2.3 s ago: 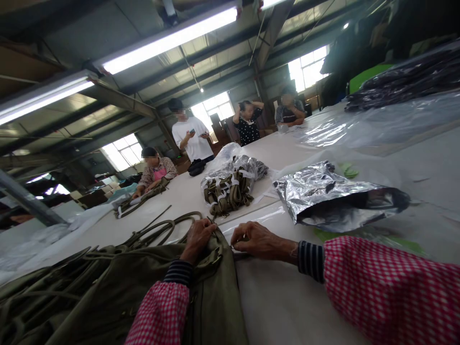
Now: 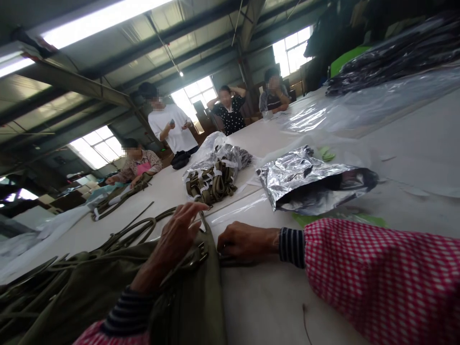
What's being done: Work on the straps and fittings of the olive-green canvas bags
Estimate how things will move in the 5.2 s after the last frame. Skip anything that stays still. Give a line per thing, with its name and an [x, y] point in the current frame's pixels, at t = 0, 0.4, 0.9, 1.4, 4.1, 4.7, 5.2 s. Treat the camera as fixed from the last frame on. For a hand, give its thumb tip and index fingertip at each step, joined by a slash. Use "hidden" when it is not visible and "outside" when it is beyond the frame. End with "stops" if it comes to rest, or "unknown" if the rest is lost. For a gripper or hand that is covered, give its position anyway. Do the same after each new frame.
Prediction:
olive-green canvas bag: [137, 292] [123, 310] [117, 308] [109, 324] [95, 343] [127, 309] [118, 323]
left hand: [201, 224]/[208, 213] [198, 293]/[219, 288] [185, 284]/[197, 296] [181, 273]/[194, 257] [196, 241]/[195, 247] [202, 224]/[205, 212] [197, 225]/[198, 220]
right hand: [225, 253]/[221, 259] [219, 241]/[219, 244] [211, 230]/[212, 235] [211, 230]/[214, 235] [283, 286]/[269, 275] [215, 232]/[210, 231] [228, 285]/[220, 286]

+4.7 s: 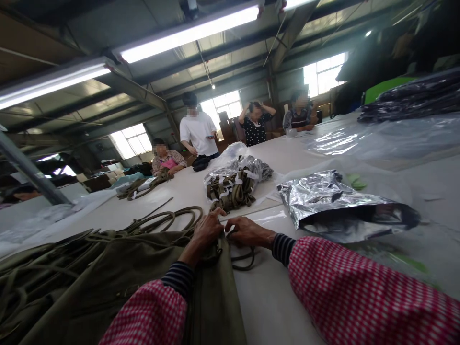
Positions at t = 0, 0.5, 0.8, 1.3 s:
olive-green canvas bag: [147, 289] [146, 298] [145, 308] outside
left hand: [220, 227]/[223, 216] [215, 227]/[216, 223] [216, 222]/[216, 220] outside
right hand: [232, 238]/[226, 235] [246, 291]/[237, 290] [254, 294]/[246, 291] outside

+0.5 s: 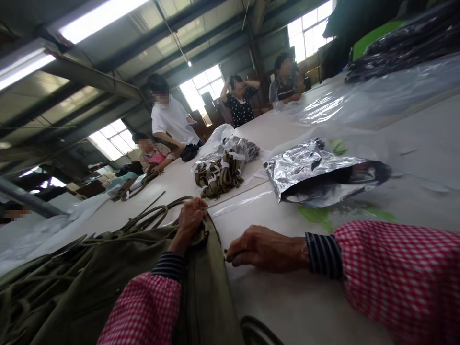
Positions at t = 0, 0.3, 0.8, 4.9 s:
olive-green canvas bag: [140, 287] [140, 296] outside outside
left hand: [205, 212]/[206, 208] [204, 208]/[205, 205] outside unknown
right hand: [233, 264]/[226, 265] [240, 266]/[234, 264] outside [157, 318]/[154, 284]

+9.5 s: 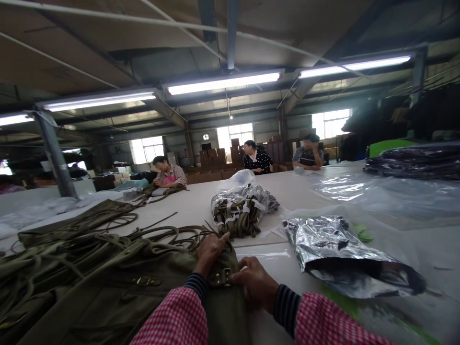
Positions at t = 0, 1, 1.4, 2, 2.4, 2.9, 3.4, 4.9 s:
olive-green canvas bag: [155, 297] [149, 311] outside [145, 334] [149, 316] [149, 315] [149, 310] [151, 292]
left hand: [228, 235]/[222, 246] [216, 214]/[216, 223] [218, 215]/[215, 222] [215, 218]/[215, 223] [213, 220]/[212, 222] [232, 234]/[226, 237] [223, 236]/[221, 237] unknown
right hand: [232, 277]/[236, 268] [221, 226]/[224, 222] [222, 226]/[224, 228] [239, 246]/[238, 248] [234, 244]/[230, 248] [234, 244]/[233, 249] [241, 261]/[241, 266] [230, 335]/[234, 325]

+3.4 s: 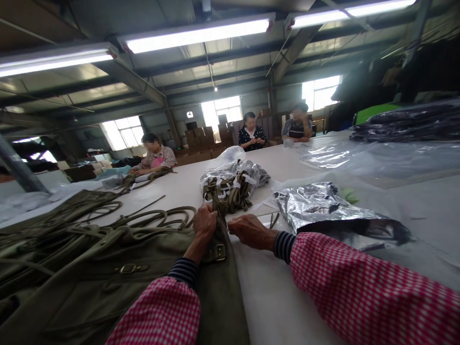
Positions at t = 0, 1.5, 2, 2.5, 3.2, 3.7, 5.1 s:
olive-green canvas bag: [140, 292] [133, 280] hidden [163, 292] outside outside outside
right hand: [234, 234]/[234, 239] [225, 303]/[229, 295] [103, 216]/[158, 210] [246, 288]/[260, 290] [240, 260]/[242, 267] [243, 262]/[240, 266] [229, 219]/[229, 217]

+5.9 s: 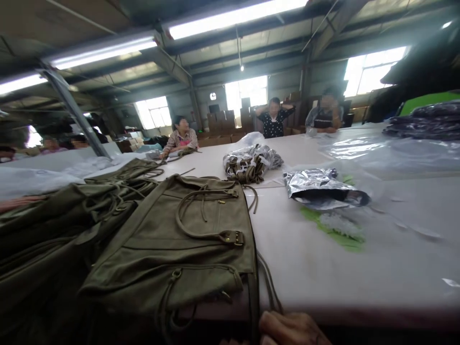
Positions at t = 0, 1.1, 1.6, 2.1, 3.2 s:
olive-green canvas bag: hidden hidden [181, 248] [187, 233] [195, 217]

